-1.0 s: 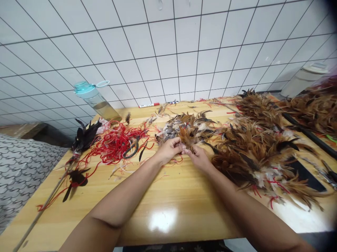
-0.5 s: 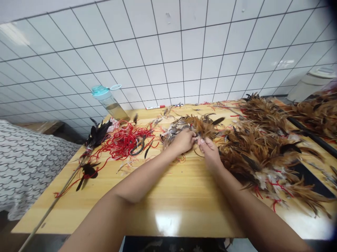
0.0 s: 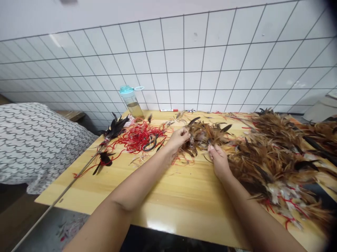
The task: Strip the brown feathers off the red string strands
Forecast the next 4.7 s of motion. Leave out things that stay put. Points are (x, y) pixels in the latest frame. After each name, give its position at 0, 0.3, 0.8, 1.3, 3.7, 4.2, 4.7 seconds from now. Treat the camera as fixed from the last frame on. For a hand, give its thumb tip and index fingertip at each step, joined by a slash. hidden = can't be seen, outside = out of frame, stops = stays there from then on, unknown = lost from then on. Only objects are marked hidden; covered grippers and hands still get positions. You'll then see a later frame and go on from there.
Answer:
bunch of brown feathers: (214, 136) (211, 136) (209, 138) (202, 140) hidden (202, 140) (202, 138)
curved black feather: hidden (174, 132) (174, 132) (174, 132) (174, 140) (175, 124) (140, 113)
left hand: (191, 135)/(188, 136) (178, 140)/(175, 142) (178, 142)/(172, 148) (176, 139)/(172, 145) (174, 152)/(174, 152) (178, 138)/(172, 139) (145, 126)/(140, 130)
right hand: (210, 146)/(209, 151) (208, 147)/(209, 151) (204, 149)/(205, 153) (201, 150)/(201, 155) unknown

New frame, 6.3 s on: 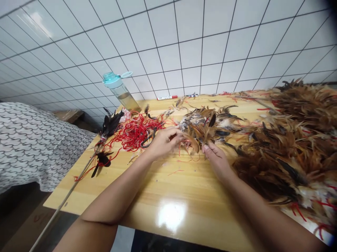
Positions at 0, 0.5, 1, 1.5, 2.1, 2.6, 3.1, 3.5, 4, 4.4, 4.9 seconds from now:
bunch of brown feathers: (204, 133) (205, 133) (203, 134) (200, 135) (201, 136) (201, 135) (197, 137) (193, 139) (198, 141) (210, 129) (205, 129)
long brown feather: (192, 143) (166, 146) (149, 138) (180, 137) (198, 153) hidden hidden hidden hidden hidden hidden
left hand: (184, 139)/(185, 142) (166, 144)/(167, 146) (152, 141)/(151, 145) (193, 144)/(188, 144) (188, 145)/(192, 146) (173, 133)/(174, 129) (203, 154)/(200, 154) (199, 152)/(196, 155) (198, 149)/(196, 149) (186, 142)/(185, 141) (188, 142)/(185, 145)

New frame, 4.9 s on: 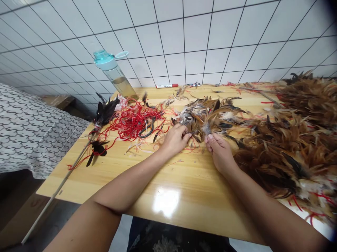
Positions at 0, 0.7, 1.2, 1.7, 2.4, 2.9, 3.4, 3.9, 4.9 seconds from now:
bunch of brown feathers: (209, 120) (204, 127) (201, 130) (198, 136) (195, 135) (197, 138) (212, 130) (199, 137) (187, 139)
left hand: (189, 134)/(186, 136) (202, 137)/(196, 138) (202, 140)/(197, 139) (198, 145)/(197, 151) (201, 146)/(200, 149) (202, 116)/(203, 116) (212, 131)/(209, 132) (205, 149)/(199, 150) (184, 146)/(185, 150)
right hand: (208, 134)/(206, 143) (201, 139)/(200, 145) (198, 144)/(197, 148) (198, 149)/(195, 152) (198, 145)/(197, 153) (197, 146)/(196, 153) (206, 137)/(203, 144) (197, 145)/(196, 151) (197, 144)/(194, 146)

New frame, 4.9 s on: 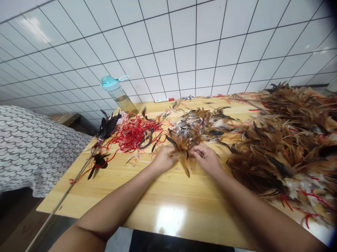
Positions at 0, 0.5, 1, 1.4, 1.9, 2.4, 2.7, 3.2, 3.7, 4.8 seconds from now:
bunch of brown feathers: (182, 147) (187, 146) (196, 141) (196, 137) (215, 124) (222, 120) (221, 120) (219, 122) (201, 136) (192, 140)
left hand: (180, 154)/(181, 158) (194, 152)/(189, 157) (201, 150)/(197, 152) (203, 148)/(197, 149) (198, 123)/(199, 124) (198, 119)/(197, 121) (190, 113)/(186, 114) (186, 123)/(187, 122) (200, 142)/(196, 144) (199, 109)/(197, 110)
right hand: (191, 152)/(189, 153) (188, 155)/(187, 161) unknown

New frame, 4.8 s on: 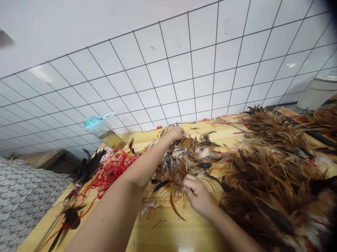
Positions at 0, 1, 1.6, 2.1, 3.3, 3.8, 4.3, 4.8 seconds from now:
bunch of brown feathers: (176, 178) (187, 167) (190, 169) (187, 168) hidden (172, 186) (189, 164) (174, 188)
short red string strand: hidden (157, 153) (172, 184) (170, 178) (182, 187) (174, 185) (193, 180) (177, 190)
left hand: (185, 136)/(184, 137) (154, 145)/(152, 150) (166, 165)/(166, 168) (167, 167)/(167, 170) (172, 185)/(173, 187) (161, 173)/(163, 176) (184, 193)/(185, 196) (168, 177)/(169, 182)
right hand: (184, 186)/(189, 194) (186, 180)/(189, 186) (183, 187)/(188, 191) (183, 188)/(188, 192) unknown

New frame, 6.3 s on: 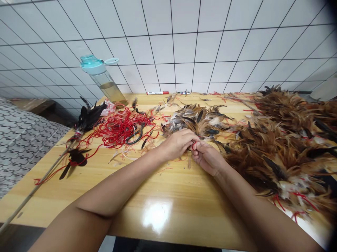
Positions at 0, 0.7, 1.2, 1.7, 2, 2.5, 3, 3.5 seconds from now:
left hand: (193, 141)/(200, 142) (194, 145)/(197, 148) (193, 140)/(193, 140) (193, 139)/(195, 138) (195, 141)/(196, 142) (194, 139)/(200, 138) (194, 139)/(197, 142) (191, 138)/(194, 140)
right hand: (191, 145)/(195, 147) (191, 145)/(194, 147) (191, 141)/(196, 149) stops

